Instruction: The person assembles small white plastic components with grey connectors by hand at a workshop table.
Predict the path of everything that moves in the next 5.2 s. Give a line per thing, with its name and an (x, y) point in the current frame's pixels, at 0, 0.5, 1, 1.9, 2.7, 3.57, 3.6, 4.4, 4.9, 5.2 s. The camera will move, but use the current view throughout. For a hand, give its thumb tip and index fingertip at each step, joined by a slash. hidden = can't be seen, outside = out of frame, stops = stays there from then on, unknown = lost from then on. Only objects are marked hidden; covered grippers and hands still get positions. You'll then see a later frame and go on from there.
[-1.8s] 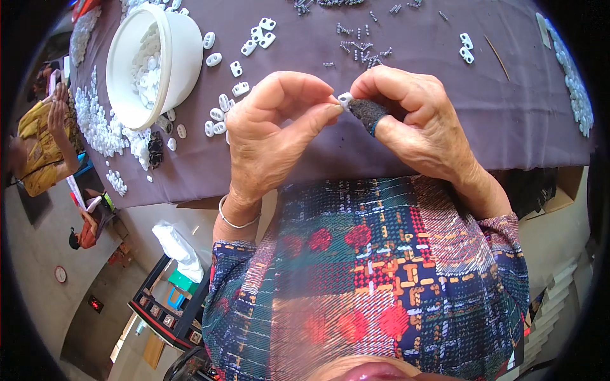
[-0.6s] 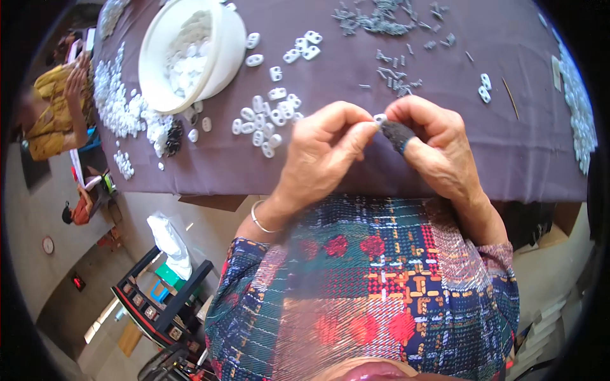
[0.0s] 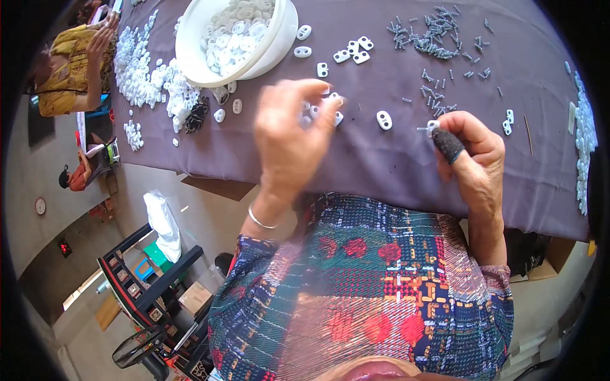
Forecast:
white plastic two-hole cord lock insert: (434, 127) (430, 123) (423, 125) (420, 128) (423, 129) (416, 132) (415, 132) (406, 133) (406, 136) (406, 139)
small grey metal spring: (422, 129) (419, 126) (413, 127) (409, 130) (412, 132) (406, 134) (406, 134) hidden hidden hidden
white oval plastic cord lock shell: (384, 120) (384, 120) (393, 123) (402, 134) (377, 123) (404, 134) (405, 134) (408, 137) stops
left hand: (343, 110)/(329, 94) (333, 92)/(322, 84) (386, 127)/(382, 111) (394, 134)/(396, 123) (362, 126)/(364, 119) (390, 137)/(385, 130) (390, 137)/(386, 130) (396, 138)/(394, 128) (393, 138)/(392, 130) (394, 142)/(393, 133)
right hand: (440, 142)/(433, 129) (434, 136)/(430, 127) (436, 143)/(426, 129) (429, 139)/(425, 128) (443, 157)/(428, 134) (425, 146)/(422, 135) (425, 147)/(421, 135) (423, 148)/(417, 139) stops

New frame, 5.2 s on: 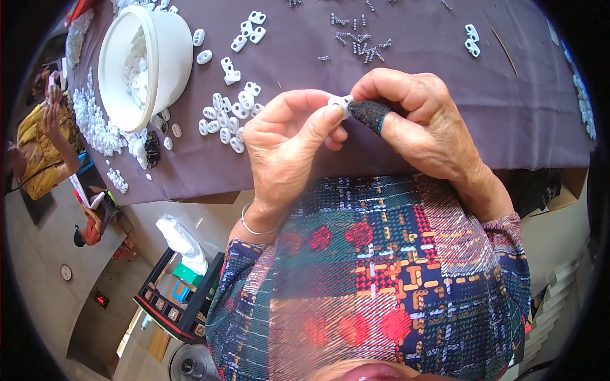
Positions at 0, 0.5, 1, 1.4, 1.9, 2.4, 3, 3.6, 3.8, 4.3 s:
white oval plastic cord lock shell: (337, 107) (341, 109) (342, 104) (339, 102) (339, 102) (343, 102) (339, 98) (346, 104) (349, 106) (350, 115)
left hand: (333, 110)/(331, 99) (339, 113)/(337, 101) (339, 107)/(334, 97) (335, 104)/(332, 96) (334, 104)/(333, 94) (338, 102)/(335, 94) (332, 98)/(330, 91) (326, 100)/(330, 96) (335, 104)/(336, 100) (338, 113)/(340, 110)
right hand: (377, 108)/(364, 100) (380, 110)/(360, 107) (383, 106)/(360, 97) (383, 104)/(362, 94) (379, 105)/(364, 96) (383, 101)/(357, 96) (378, 103)/(354, 95) (360, 127)/(356, 93) stops

